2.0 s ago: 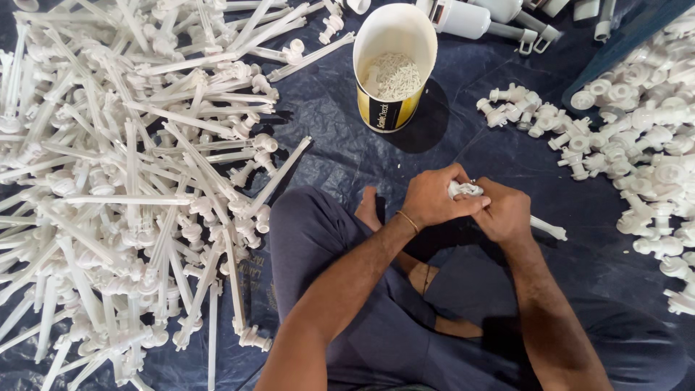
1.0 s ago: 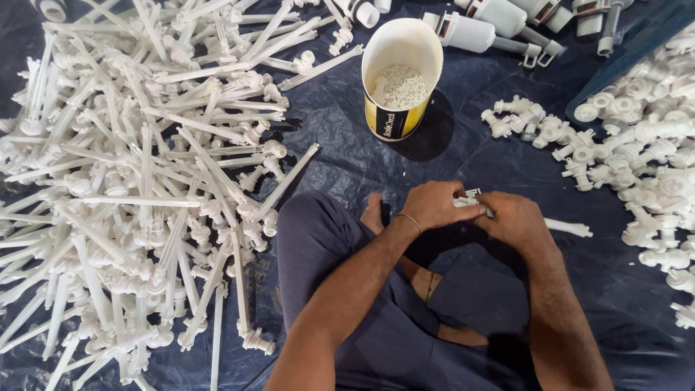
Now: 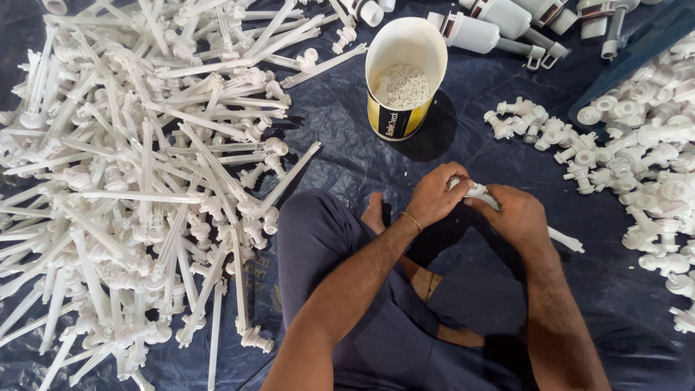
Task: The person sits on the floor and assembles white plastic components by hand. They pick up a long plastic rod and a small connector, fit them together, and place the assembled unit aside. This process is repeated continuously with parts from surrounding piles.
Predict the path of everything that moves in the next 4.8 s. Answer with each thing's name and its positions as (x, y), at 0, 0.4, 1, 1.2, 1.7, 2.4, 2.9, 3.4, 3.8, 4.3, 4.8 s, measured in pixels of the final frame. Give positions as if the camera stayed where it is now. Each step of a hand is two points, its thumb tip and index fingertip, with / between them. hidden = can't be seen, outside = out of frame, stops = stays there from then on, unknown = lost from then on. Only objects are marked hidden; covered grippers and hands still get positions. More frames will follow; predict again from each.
white plastic rod with connector: (515, 215) (514, 212) (519, 153) (570, 150) hidden hidden hidden hidden hidden hidden hidden
small white plastic connector: hidden hidden hidden hidden hidden (595, 181) (525, 181) (438, 178) (446, 176) (430, 200) (445, 174)
left hand: (469, 184)/(466, 180) (464, 184)/(461, 182) (440, 154)/(428, 149) (444, 158)/(433, 156) (452, 165)/(445, 162) (469, 177)/(462, 174) (472, 174)/(464, 172) (458, 178)/(453, 176) (459, 164)/(463, 156) (437, 187)/(440, 182) (456, 177)/(452, 169)
right hand: (469, 204)/(486, 197) (466, 204)/(482, 196) (520, 186)/(527, 185) (519, 177)/(519, 169) (544, 182)/(564, 172) (577, 186)/(583, 177) (518, 183)/(525, 165) (661, 188)/(684, 174) outside outside (500, 168)/(529, 134)

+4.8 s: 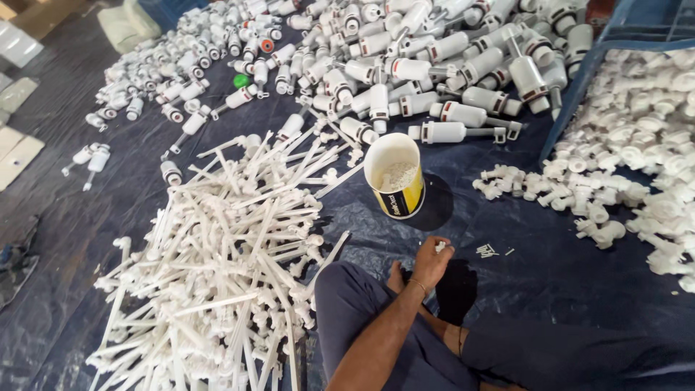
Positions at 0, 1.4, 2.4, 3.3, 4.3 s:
small white plastic connector: (442, 248) (431, 236) (457, 262) (454, 256) (473, 266)
bundle of white plastic rods: hidden outside (543, 240) stops
long white plastic rod: hidden hidden (563, 246) (516, 263) (535, 286)
left hand: (451, 248)/(448, 243) (442, 235)/(440, 232) (474, 265)/(475, 255) (465, 255)/(461, 243) (482, 268)/(483, 266)
right hand: (484, 234)/(500, 203) outside (626, 219)/(611, 223) (494, 254)/(505, 242) (472, 269)/(495, 268)

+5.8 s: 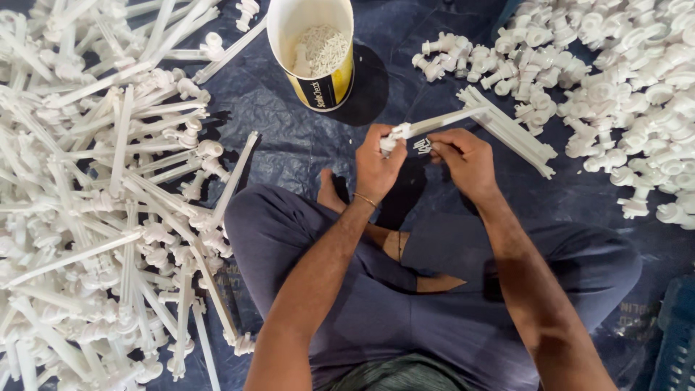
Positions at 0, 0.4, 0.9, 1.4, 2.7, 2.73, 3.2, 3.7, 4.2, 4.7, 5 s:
small white plastic connector: (391, 140) (399, 151) (402, 151) (410, 153) (410, 147) (410, 146) (384, 129) (188, 140) hidden hidden hidden
long white plastic rod: (443, 121) (451, 133) (454, 131) (455, 120) (481, 164) (482, 164) (457, 141) (303, 105) hidden hidden hidden
tiny white plastic pin: (432, 144) (415, 147) (415, 149) hidden hidden hidden hidden hidden hidden hidden hidden
long white plastic rod: hidden hidden hidden hidden hidden hidden hidden hidden (506, 120) (555, 108) (549, 78)
small white plastic connector: hidden hidden hidden hidden hidden hidden hidden hidden hidden (563, 89) (540, 58)
left hand: (402, 141)/(395, 135) (413, 148)/(407, 140) (415, 150)/(407, 138) (425, 160)/(412, 136) (431, 146)/(412, 147) (431, 146)/(412, 147) (390, 115)/(379, 116) (370, 118)/(367, 113) (387, 116)/(382, 113) (393, 114)/(385, 112) (395, 113)/(392, 112)
right hand: (435, 146)/(432, 140) (423, 149)/(422, 141) (421, 147)/(424, 142) (420, 145)/(428, 143) (419, 149)/(422, 150) (420, 149)/(422, 150) (434, 141)/(445, 121) (485, 109)/(471, 114) (496, 122)/(502, 109) (544, 88)/(565, 76) (517, 82)/(540, 77)

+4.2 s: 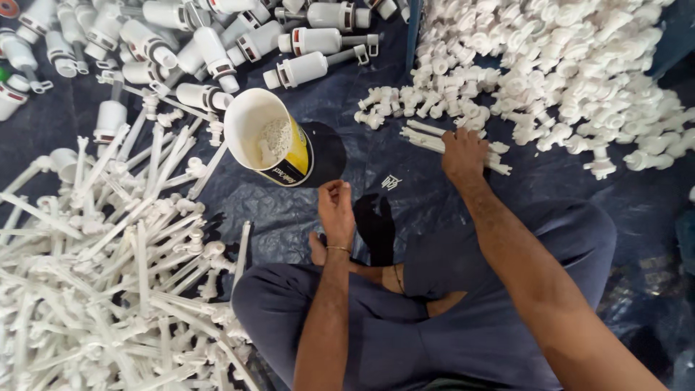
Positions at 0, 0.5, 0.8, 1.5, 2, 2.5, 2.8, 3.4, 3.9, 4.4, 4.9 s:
long white plastic rod: (455, 148) (489, 125) (465, 108) (429, 190) (431, 195) (439, 197) (443, 197) (439, 181) (359, 147) (371, 149) (382, 153)
small white plastic connector: hidden (487, 109) (451, 95) (357, 200) (367, 198) (372, 199) (371, 199) (374, 201) (324, 194) (335, 193) (341, 197)
left hand: (345, 184)/(341, 182) (350, 181)/(344, 180) (349, 180)/(349, 179) (363, 187)/(361, 182) (376, 199)/(376, 186) (383, 201)/(383, 192) (379, 199)/(381, 196) (382, 201)/(380, 191) (332, 191)/(328, 186) (347, 190)/(340, 184) (354, 192)/(345, 185)
right hand: (447, 152)/(448, 140) (471, 113)/(484, 98) (441, 119)/(459, 108) (394, 187)/(393, 170) (390, 199)/(385, 176) (381, 210)/(397, 193) (381, 207)/(398, 197) (383, 215)/(391, 189) (403, 185)/(400, 173) (396, 192)/(398, 187) (398, 189)/(398, 186)

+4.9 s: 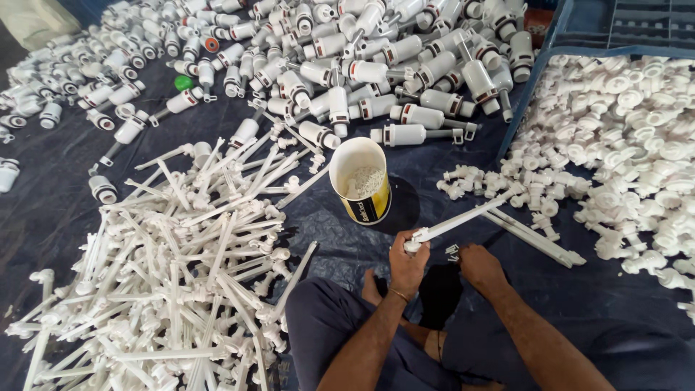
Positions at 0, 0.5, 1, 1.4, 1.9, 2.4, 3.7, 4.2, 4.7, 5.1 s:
long white plastic rod: (465, 217) (461, 219) (455, 222) (462, 227) (458, 229) (484, 232) (502, 273) (505, 222) hidden hidden
small white plastic connector: (415, 242) (414, 241) (415, 244) (420, 248) (427, 251) (434, 255) (434, 258) (529, 170) hidden hidden
tiny white plastic pin: hidden (463, 259) (451, 245) (433, 249) (439, 252) hidden hidden hidden hidden hidden
left hand: (428, 242)/(421, 233) (428, 243)/(423, 234) (427, 244)/(418, 237) (433, 249)/(426, 236) (437, 253)/(429, 238) (446, 262)/(442, 243) (453, 256)/(439, 258) (398, 227)/(397, 227) (414, 234)/(411, 234) (419, 239)/(415, 238)
right hand: (462, 260)/(464, 258) (463, 264)/(471, 258) (457, 251)/(456, 243) (438, 253)/(436, 245) (437, 254)/(443, 249) (444, 256)/(450, 244) (438, 258)/(452, 262) (483, 232)/(491, 221) (502, 238)/(520, 220) (522, 241)/(524, 231)

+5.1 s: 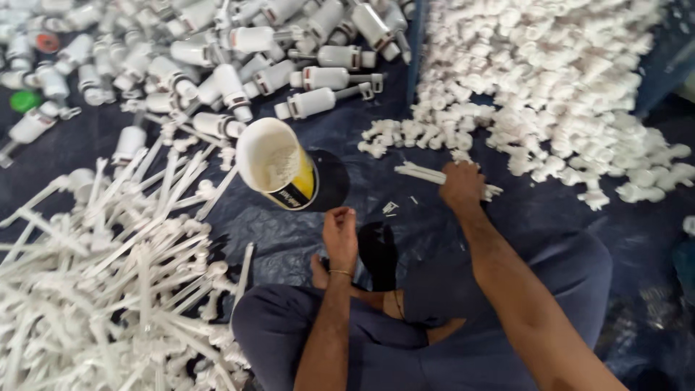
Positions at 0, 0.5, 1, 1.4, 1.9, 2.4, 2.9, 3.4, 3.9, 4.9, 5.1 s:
long white plastic rod: (447, 177) (466, 153) (440, 142) (376, 187) (433, 169) (425, 220) (441, 226) (446, 223) stops
small white plastic connector: hidden hidden hidden (340, 218) (348, 221) (362, 221) (379, 223) stops
left hand: (350, 211)/(347, 210) (354, 210)/(348, 209) (361, 202)/(363, 202) (339, 204)/(340, 202) (364, 213)/(357, 202) (371, 215)/(373, 208) (390, 223)/(388, 214) (391, 227)/(389, 221) (389, 224)/(389, 221) (392, 230)/(390, 219) (392, 230)/(389, 218)
right hand: (448, 182)/(447, 172) (451, 158)/(459, 133) (422, 156)/(429, 148) (373, 200)/(367, 177) (423, 178)/(431, 174) (393, 229)/(387, 211) (388, 238)/(400, 216) (388, 237)/(402, 218) (388, 234)/(404, 222) (393, 236)/(401, 207) (392, 235)/(402, 212)

